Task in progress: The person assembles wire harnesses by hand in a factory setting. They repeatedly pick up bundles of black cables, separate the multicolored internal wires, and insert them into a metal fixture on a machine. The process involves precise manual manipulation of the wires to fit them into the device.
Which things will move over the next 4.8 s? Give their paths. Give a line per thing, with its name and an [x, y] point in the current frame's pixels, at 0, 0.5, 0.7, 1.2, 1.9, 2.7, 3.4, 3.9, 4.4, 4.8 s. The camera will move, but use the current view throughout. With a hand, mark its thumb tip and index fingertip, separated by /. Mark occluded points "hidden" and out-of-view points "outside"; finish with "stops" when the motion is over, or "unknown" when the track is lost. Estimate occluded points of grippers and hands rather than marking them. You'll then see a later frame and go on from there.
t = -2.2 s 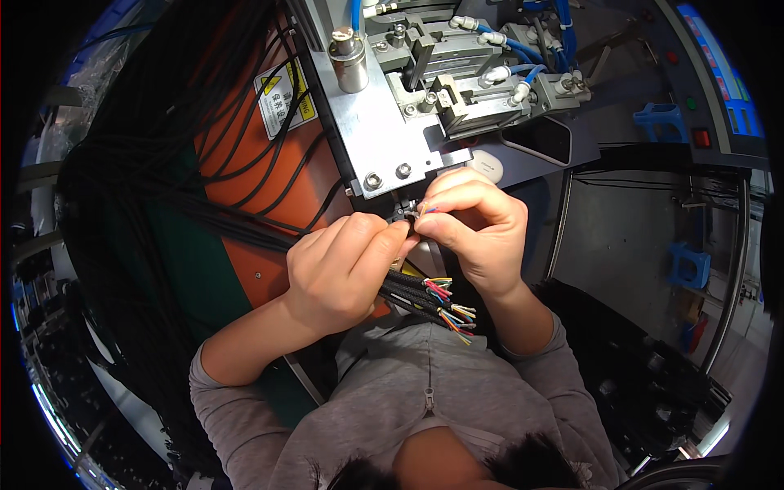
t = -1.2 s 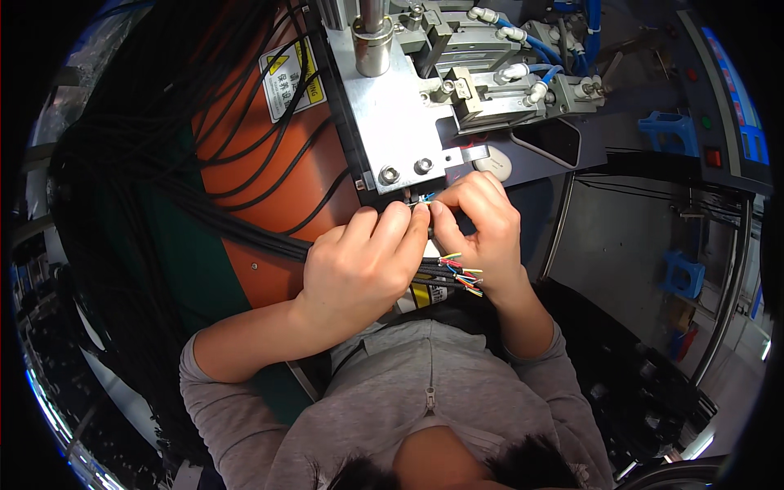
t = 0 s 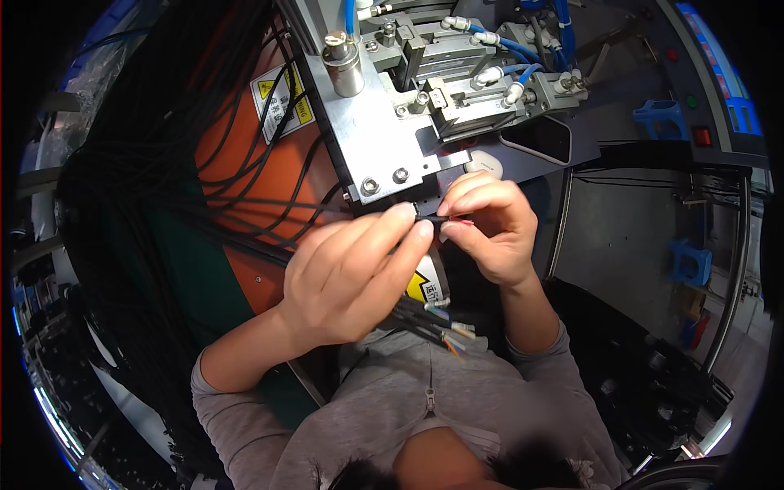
bundle of black cables with multicolored wire ends: [410, 316] [409, 294] [412, 291] [420, 283] [425, 278] [420, 260] [405, 264] [410, 302] [414, 298] [419, 288]
left hand: [395, 245]/[420, 214] [400, 238]/[395, 225] [402, 238]/[394, 228] [393, 243]/[410, 217] [387, 239]/[411, 214] [391, 236]/[396, 219] [380, 250]/[377, 232] [405, 257]/[402, 230] [405, 247]/[397, 236] [409, 243]/[401, 231]
right hand: [440, 231]/[453, 208] [406, 228]/[416, 216] [414, 222]/[422, 211] [434, 219]/[434, 217] [429, 213]/[436, 212] [417, 203]/[423, 195] [431, 258]/[423, 246] [412, 237]/[433, 212] [411, 230]/[423, 222] [420, 232]/[435, 223]

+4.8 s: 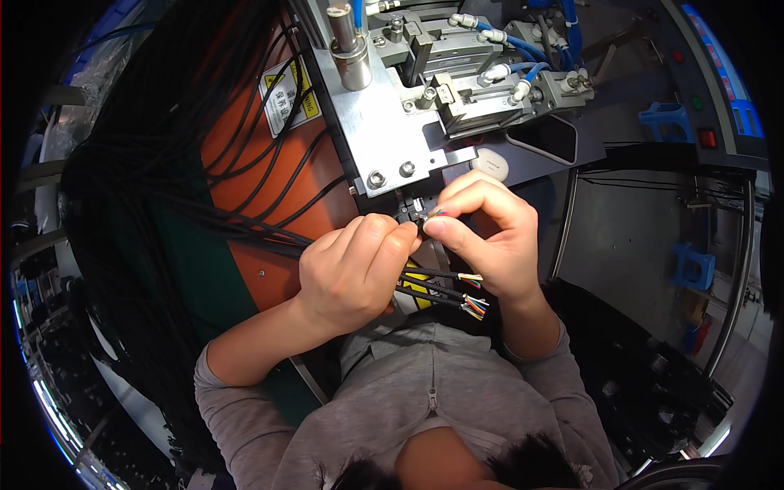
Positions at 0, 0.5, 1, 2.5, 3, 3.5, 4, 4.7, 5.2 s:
bundle of black cables with multicolored wire ends: [423, 284] [424, 273] [431, 271] [414, 289] [416, 291] [425, 275] [423, 278] [425, 278] [431, 269]
left hand: [413, 239]/[406, 227] [403, 244]/[411, 219] [396, 245]/[410, 214] [414, 241]/[413, 216] [398, 241]/[396, 235] [401, 237]/[406, 233] [393, 236]/[400, 221] [397, 242]/[414, 214] [398, 240]/[423, 210]
right hand: [425, 228]/[439, 219] [430, 228]/[448, 218] [431, 205]/[435, 202] [430, 230]/[450, 204] [420, 226]/[425, 213] [434, 228]/[436, 216] [422, 217]/[435, 212] [436, 219]/[437, 221] [434, 200]/[438, 199]

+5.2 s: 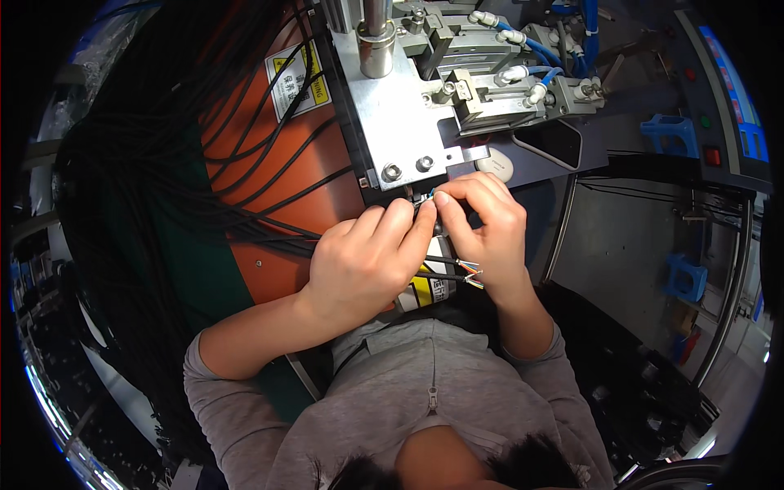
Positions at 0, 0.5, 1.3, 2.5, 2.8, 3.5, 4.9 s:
bundle of black cables with multicolored wire ends: [434, 267] [433, 265] [424, 238] [357, 284] [437, 285] [421, 283] [447, 280]
left hand: [402, 235]/[430, 206] [394, 232]/[424, 202] [400, 223]/[414, 202] [344, 255]/[346, 235] [433, 246]/[443, 213] [405, 246]/[409, 227] [408, 241]/[433, 217]
right hand: [440, 196]/[444, 196] [437, 198]/[443, 199] [432, 186]/[440, 189] [412, 225]/[421, 208] [442, 238]/[450, 221] [425, 216]/[435, 206] [451, 209]/[453, 205]

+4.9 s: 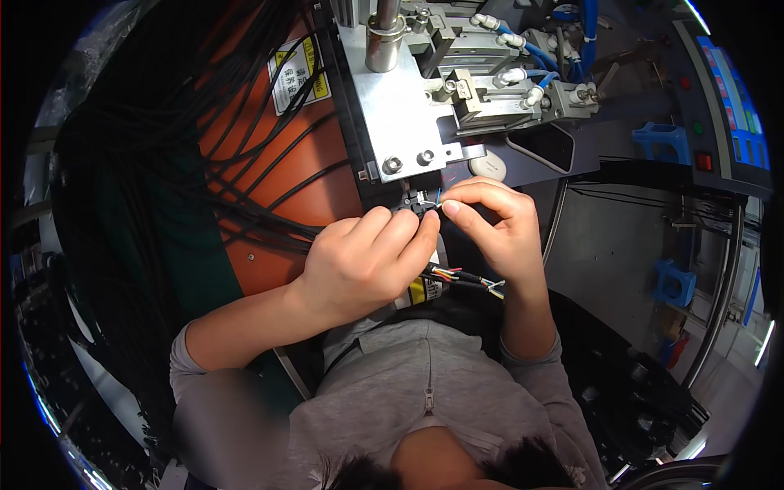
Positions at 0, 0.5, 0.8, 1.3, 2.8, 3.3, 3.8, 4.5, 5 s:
bundle of black cables with multicolored wire ends: [441, 277] [432, 270] [431, 274] [430, 269] [420, 265] [429, 266] [422, 276] [435, 260] [437, 261]
left hand: [403, 237]/[429, 214] [395, 231]/[412, 202] [393, 233]/[421, 205] [389, 225]/[419, 202] [378, 229]/[382, 220] [409, 237]/[427, 210] [413, 236]/[416, 213] [399, 228]/[411, 212] [399, 223]/[423, 201]
right hand: [446, 207]/[447, 203] [436, 197]/[441, 198] [438, 200]/[440, 198] [435, 203]/[441, 201] [431, 192]/[440, 193] [442, 232]/[445, 219] [425, 216]/[444, 190] [435, 211]/[449, 210] [434, 194]/[440, 196]

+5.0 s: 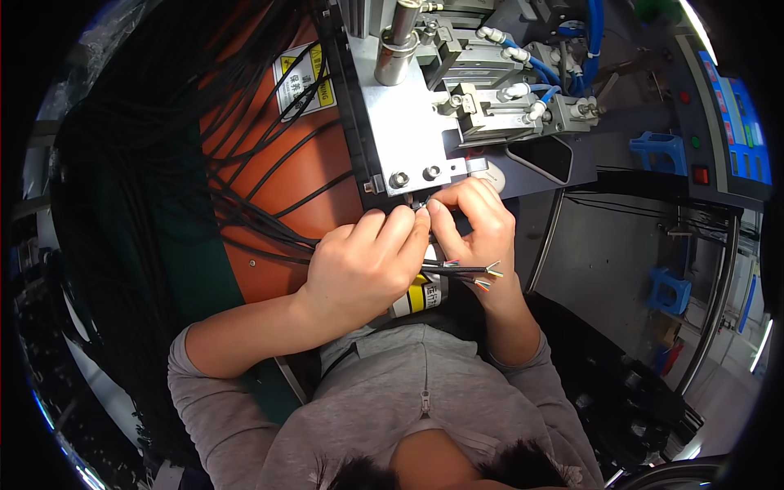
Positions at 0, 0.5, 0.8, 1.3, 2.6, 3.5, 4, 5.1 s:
bundle of black cables with multicolored wire ends: [437, 271] [430, 255] [429, 263] [421, 269] [423, 283] [428, 273] [415, 276] [397, 296]
left hand: [400, 232]/[425, 211] [399, 234]/[417, 209] [391, 235]/[409, 210] [386, 238]/[391, 221] [399, 244]/[418, 217] [393, 234]/[417, 213] [380, 240]/[383, 228] [413, 241]/[408, 228]
right hand: [436, 205]/[441, 207] [435, 204]/[436, 207] [428, 203]/[432, 198] [437, 265]/[438, 249] [441, 227]/[460, 220] [436, 206]/[441, 208] [426, 202]/[431, 202] [422, 234]/[433, 217]

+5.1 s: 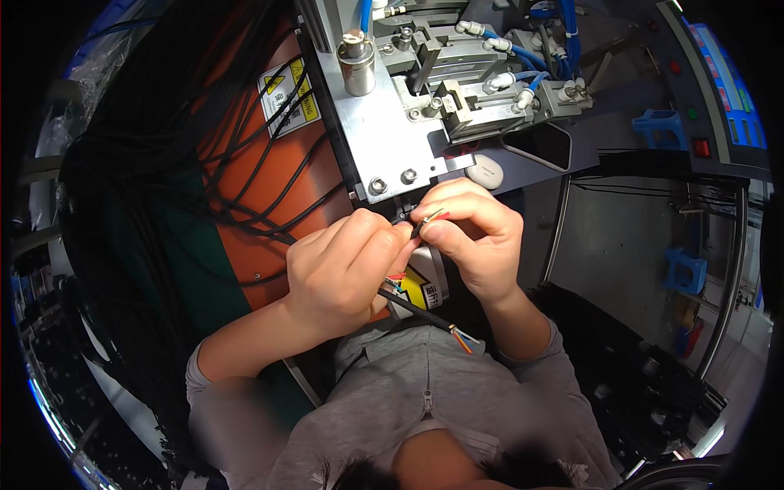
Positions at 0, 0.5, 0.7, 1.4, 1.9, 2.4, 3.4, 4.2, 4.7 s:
bundle of black cables with multicolored wire ends: [394, 298] [405, 294] [416, 302] [420, 280] [400, 297] [410, 303] [404, 295] [415, 311] [424, 294]
left hand: [407, 243]/[400, 231] [394, 243]/[409, 220] [399, 255]/[418, 225] [394, 241]/[405, 216] [366, 245]/[371, 228] [408, 258]/[418, 231] [393, 235]/[400, 226] [406, 261]/[427, 232] [394, 248]/[418, 212]
right hand: [415, 236]/[424, 218] [434, 230]/[445, 227] [437, 221]/[439, 215] [429, 206]/[431, 207] [427, 213]/[431, 199] [427, 257]/[438, 242] [421, 222]/[436, 219] [438, 229]/[442, 228] [431, 210]/[436, 211]

